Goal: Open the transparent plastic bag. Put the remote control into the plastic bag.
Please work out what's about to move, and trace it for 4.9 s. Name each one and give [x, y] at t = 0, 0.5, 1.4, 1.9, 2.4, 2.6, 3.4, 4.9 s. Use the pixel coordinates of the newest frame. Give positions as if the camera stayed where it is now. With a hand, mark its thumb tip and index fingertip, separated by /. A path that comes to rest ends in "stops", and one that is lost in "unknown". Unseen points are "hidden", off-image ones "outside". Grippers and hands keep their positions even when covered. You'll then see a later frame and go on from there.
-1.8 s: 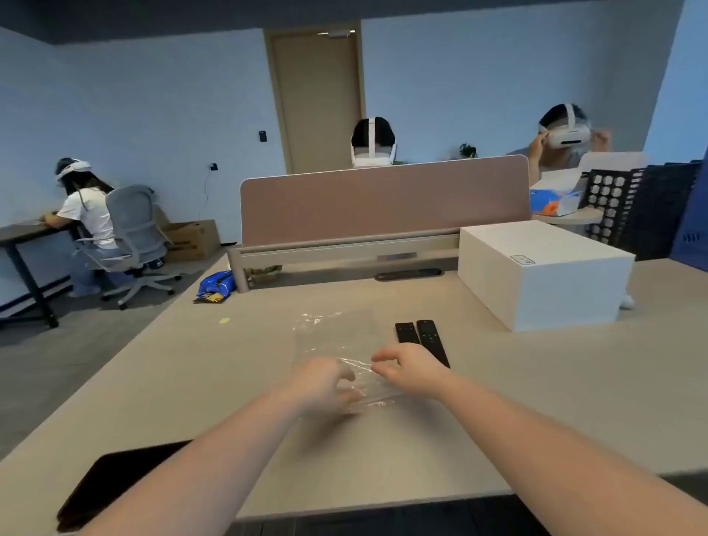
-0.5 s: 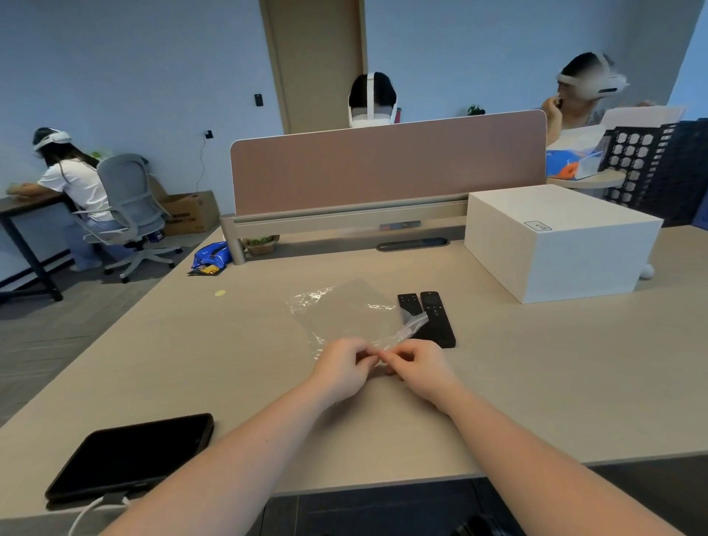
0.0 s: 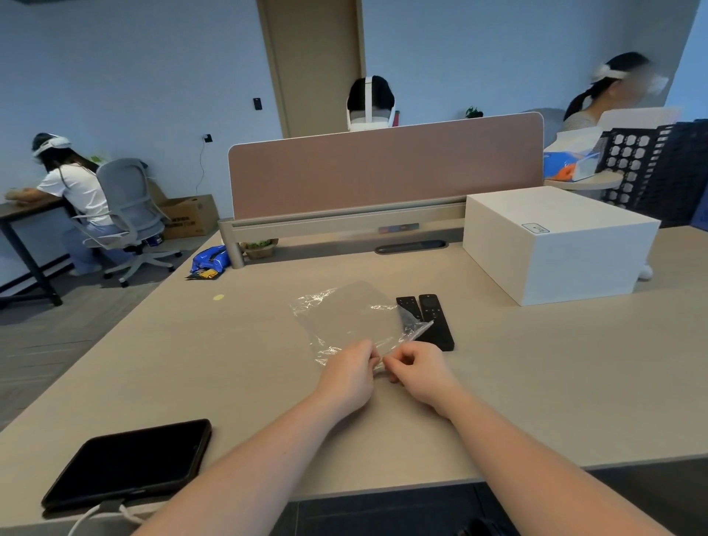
transparent plastic zip bag: [354, 320] [355, 323] [344, 322] [339, 325] [342, 327] [342, 326] [342, 324] [351, 312]
black remote control: [410, 315] [410, 315] [410, 315] [408, 323] [406, 323] [410, 318] [365, 309] [324, 310]
left hand: [373, 353]/[372, 358] [350, 339]/[351, 331] [308, 337]/[318, 333] [320, 341]/[333, 326] [323, 335]/[324, 336] [320, 330]/[323, 332] [303, 304]/[310, 315] [339, 322]/[340, 334]
right hand: [385, 359]/[387, 371] [394, 359]/[396, 372] [395, 339]/[402, 361] [402, 346]/[420, 348] [423, 342]/[428, 338] [427, 333]/[429, 325] [402, 327]/[398, 311] [352, 349]/[347, 349]

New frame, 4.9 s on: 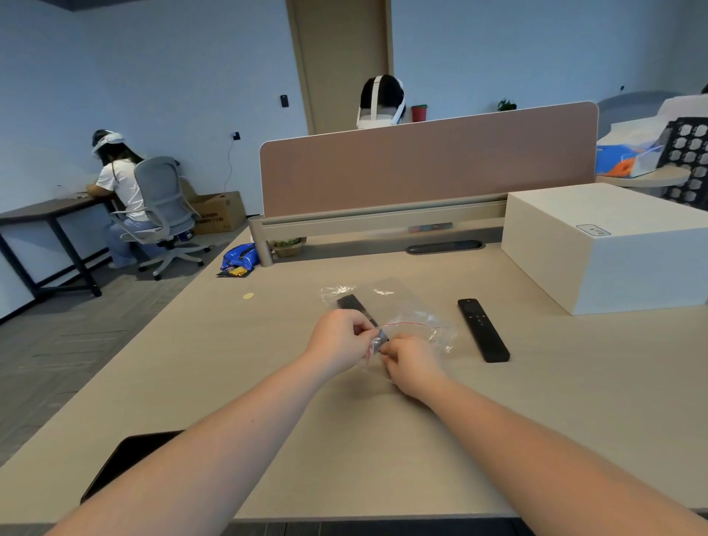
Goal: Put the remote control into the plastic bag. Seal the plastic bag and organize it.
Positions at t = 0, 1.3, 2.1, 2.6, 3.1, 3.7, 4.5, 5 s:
transparent plastic zip bag: [387, 318] [392, 330] [386, 328] [379, 319] [380, 318] [384, 320] [385, 332] [381, 323]
black remote control: [361, 316] [354, 308] [350, 305] [351, 305] [350, 306] [353, 308] [353, 318] [350, 320]
black remote control: [483, 329] [478, 303] [418, 337] [383, 321] [378, 314] [381, 310] [381, 315] [374, 315]
left hand: [375, 328]/[375, 341] [368, 326]/[374, 332] [369, 317]/[371, 327] [367, 321]/[368, 332] [364, 323]/[365, 329] [368, 327]/[370, 336] [333, 403]/[336, 406] [342, 376]/[342, 377]
right hand: [386, 355]/[381, 355] [478, 317]/[480, 297] [422, 342]/[424, 347] [394, 354]/[400, 351] [389, 340]/[379, 329] [406, 338]/[395, 339] [462, 356]/[449, 355] [378, 365]/[383, 356]

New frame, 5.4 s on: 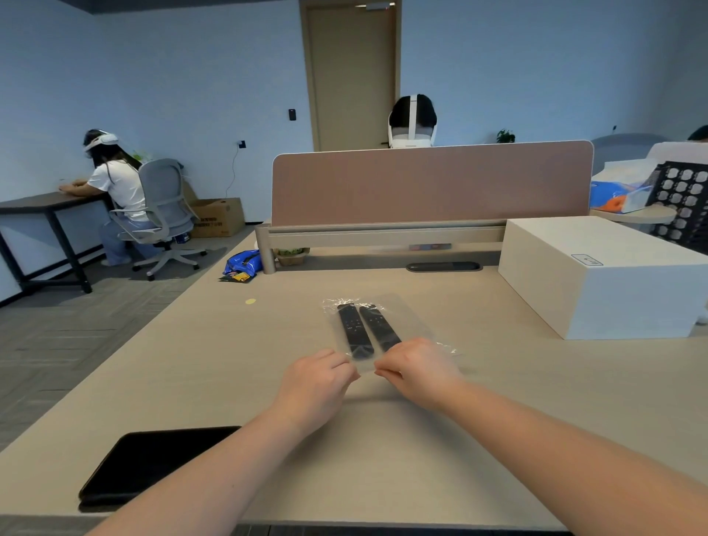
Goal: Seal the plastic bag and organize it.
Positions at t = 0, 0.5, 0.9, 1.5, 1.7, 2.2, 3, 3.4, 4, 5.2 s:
transparent plastic zip bag: [384, 335] [382, 334] [381, 334] [379, 333] [379, 333] [378, 336] [386, 350] [389, 354] [394, 341] [482, 301]
black remote control: [354, 332] [353, 332] [353, 331] [351, 331] [352, 331] [353, 333] [357, 334] [357, 334] [371, 325] [471, 285]
black remote control: [379, 328] [377, 327] [376, 326] [375, 326] [376, 326] [382, 332] [385, 333] [385, 333] [393, 327] [491, 290]
left hand: [353, 374]/[345, 384] [352, 371]/[345, 379] [349, 370]/[344, 381] [344, 371]/[344, 382] [345, 370]/[342, 382] [347, 371]/[339, 385] [348, 394]/[339, 403] [338, 345]/[336, 345] [378, 349]/[367, 330] [473, 309]/[464, 293]
right hand: [379, 366]/[390, 376] [369, 363]/[376, 376] [365, 372]/[375, 384] [366, 380]/[373, 387] [381, 380]/[384, 385] [452, 390]/[451, 391] [477, 383]/[461, 378] [474, 355]/[456, 340] [441, 349]/[432, 329] [531, 314]/[523, 307]

